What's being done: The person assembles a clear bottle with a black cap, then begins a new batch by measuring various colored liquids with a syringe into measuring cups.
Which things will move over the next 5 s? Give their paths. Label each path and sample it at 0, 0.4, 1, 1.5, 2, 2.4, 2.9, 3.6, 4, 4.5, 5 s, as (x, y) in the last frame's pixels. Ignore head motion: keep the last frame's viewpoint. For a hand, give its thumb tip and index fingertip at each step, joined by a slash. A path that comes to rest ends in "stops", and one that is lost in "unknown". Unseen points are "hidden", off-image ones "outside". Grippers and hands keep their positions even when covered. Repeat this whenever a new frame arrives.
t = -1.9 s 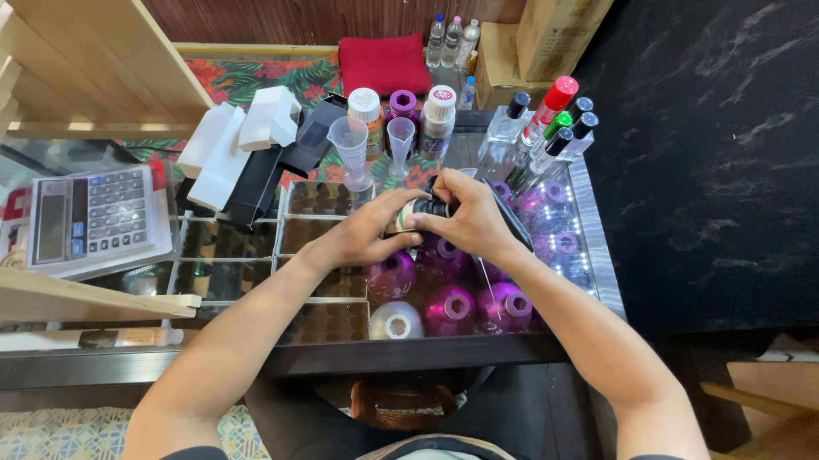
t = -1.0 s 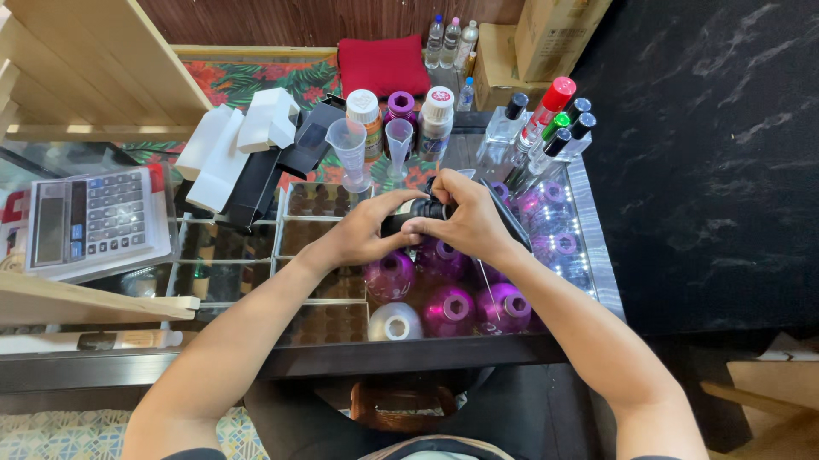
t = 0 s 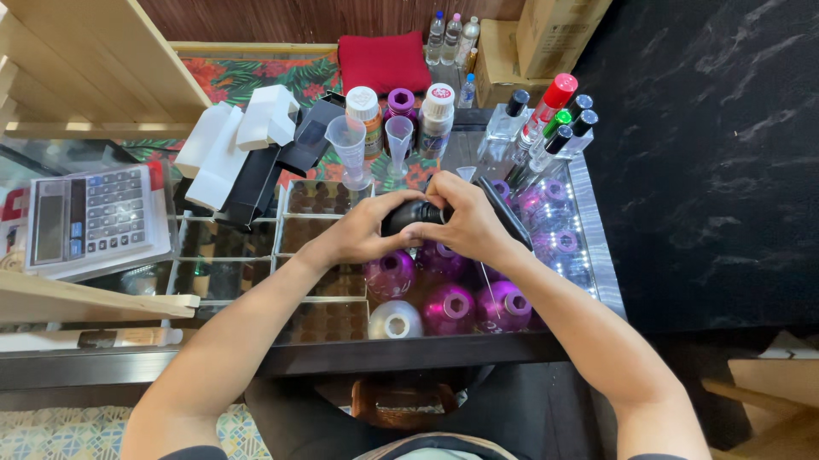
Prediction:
clear syringe with long needle: (486, 277) (486, 277) (486, 277) (486, 277) (486, 277) (486, 277) (486, 277) (454, 212) (466, 164) (480, 149) (508, 144)
small clear bottle plug: hidden hidden hidden (457, 191) (450, 166) (438, 188) hidden hidden hidden hidden hidden
left hand: (422, 239)/(430, 199) (425, 251)/(431, 195) (420, 240)/(430, 205) (416, 235)/(419, 196) (416, 235)/(413, 190) (415, 235)/(414, 190) (415, 235)/(416, 190) (416, 238)/(418, 190) (419, 241)/(414, 193) (418, 235)/(418, 187) (416, 237)/(419, 187)
right hand: (403, 232)/(442, 208) (404, 220)/(442, 213) (400, 233)/(441, 212) (426, 189)/(461, 183) (442, 177)/(450, 152) (448, 197)/(445, 201) (450, 183)/(465, 178) (435, 210)/(439, 194) (479, 140)/(469, 143) (500, 138)/(492, 129) (538, 136)/(533, 124)

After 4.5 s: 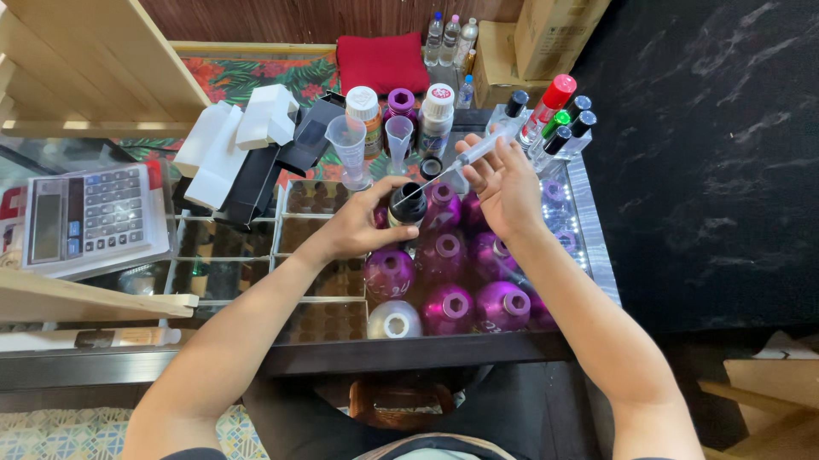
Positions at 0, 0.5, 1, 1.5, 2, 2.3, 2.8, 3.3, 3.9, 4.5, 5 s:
clear syringe with long needle: (481, 148) (510, 144) (503, 147) (487, 157) (491, 160) (493, 160) (496, 161) stops
left hand: (418, 234)/(418, 186) (416, 237)/(419, 187) (415, 242)/(420, 198) (415, 243)/(420, 202) (418, 247)/(424, 206) stops
right hand: (501, 138)/(492, 129) (539, 136)/(534, 124) (537, 134)/(526, 119) (524, 139)/(495, 130) (524, 144)/(487, 145) (529, 143)/(490, 150) (533, 144)/(490, 155) (535, 145)/(489, 157) (537, 146)/(489, 161) (540, 146)/(491, 163) (545, 147)/(492, 165)

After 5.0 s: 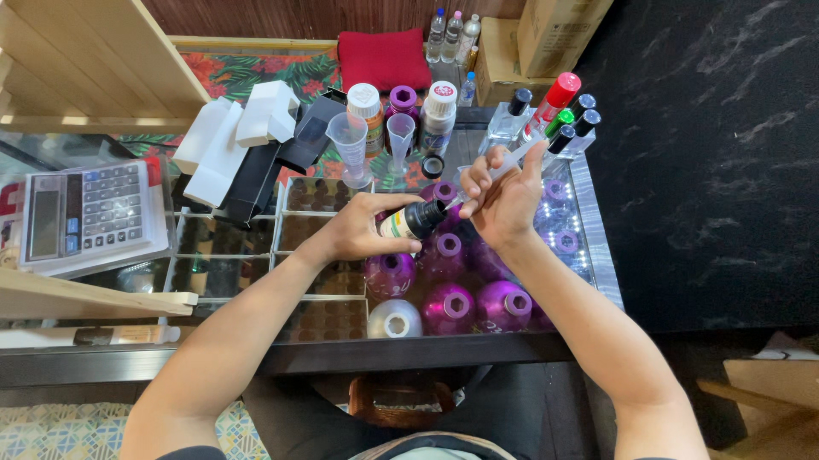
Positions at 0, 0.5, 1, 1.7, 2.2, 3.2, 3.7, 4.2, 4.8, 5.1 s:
clear syringe with long needle: (504, 164) (505, 164) (506, 164) (507, 165) (507, 167) (494, 159) (520, 154) (511, 154) (518, 153) (521, 153)
left hand: (418, 250)/(426, 207) (417, 250)/(425, 206) (417, 250)/(425, 207) (418, 251)/(426, 207) (417, 251)/(425, 208) (416, 245)/(423, 202) (417, 240)/(418, 192) stops
right hand: (549, 146)/(495, 165) (552, 147)/(495, 166) (556, 147)/(496, 168) (559, 148)/(496, 172) (560, 148)/(497, 174) (514, 136)/(499, 138) (556, 136)/(532, 136) (543, 133)/(521, 139) (552, 136)/(529, 136) (562, 139)/(535, 137)

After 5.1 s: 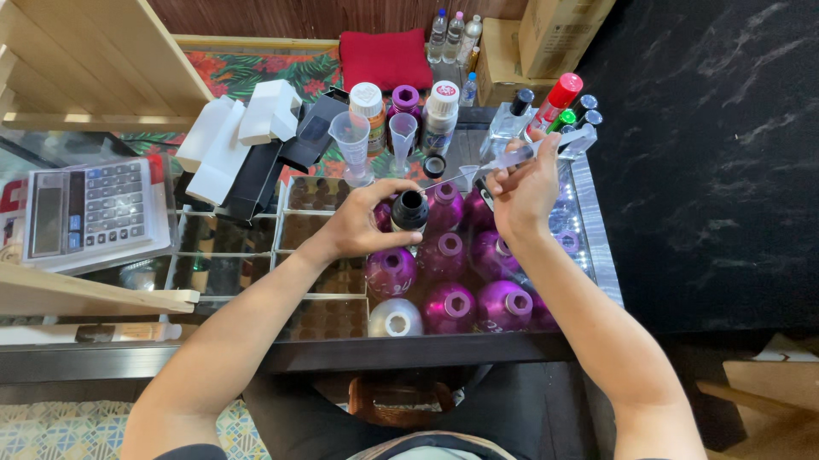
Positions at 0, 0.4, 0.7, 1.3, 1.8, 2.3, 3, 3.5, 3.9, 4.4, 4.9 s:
black bottle with label: (409, 213) (424, 214) stops
clear syringe with long needle: (522, 153) (518, 154) (518, 155) (517, 153) (521, 147) (518, 146) (509, 145) (508, 144) stops
small clear measuring cup: (403, 141) (403, 141) (403, 141) (403, 141) (395, 163) (398, 175) (395, 181) (391, 181) (385, 182) stops
left hand: (422, 239)/(422, 191) (425, 236)/(427, 183) (411, 202)/(419, 181) (405, 206)/(410, 168) (398, 196)/(380, 197) (403, 191)/(393, 168) (399, 190)/(394, 167) (392, 187)/(395, 168) (379, 182)/(395, 170) (367, 175)/(392, 175) (366, 174)/(395, 179)
right hand: (563, 139)/(536, 137) (552, 140)/(530, 139) (554, 141)/(529, 138) (547, 141)/(524, 138) (552, 142)/(528, 135) (546, 141)/(526, 135) (538, 138)/(522, 130) (537, 137)/(527, 125) (526, 135)/(554, 123) (529, 134)/(573, 122) (533, 135)/(575, 123)

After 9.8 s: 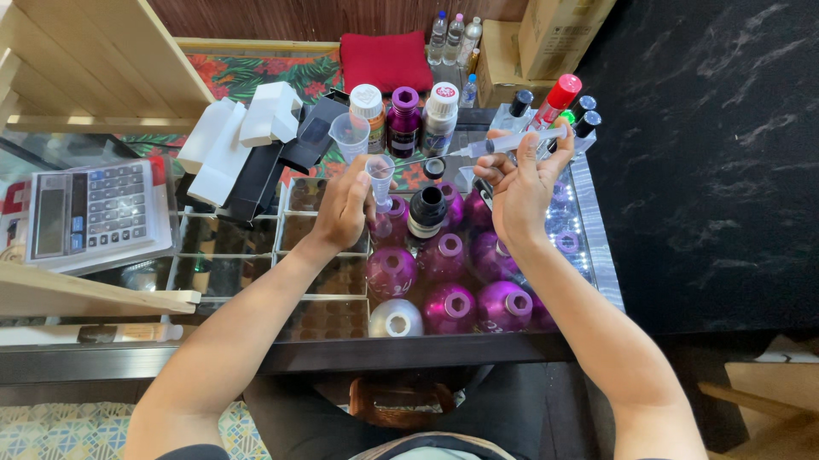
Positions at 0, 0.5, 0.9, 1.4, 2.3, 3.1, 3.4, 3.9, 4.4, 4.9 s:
left hand: (366, 174)/(392, 174) (366, 174)/(393, 173) (366, 174)/(393, 174) (367, 174)/(394, 173) (366, 174)/(393, 173) (365, 173)/(391, 173) (365, 173)/(390, 174) (365, 177)/(390, 174) (386, 201)/(385, 178) (393, 203)/(374, 201)
right hand: (537, 136)/(564, 121) (537, 137)/(563, 121) (537, 137)/(561, 121) (538, 137)/(558, 121) (539, 137)/(557, 122) (539, 137)/(556, 122) (539, 138)/(554, 123) (535, 137)/(549, 123) stops

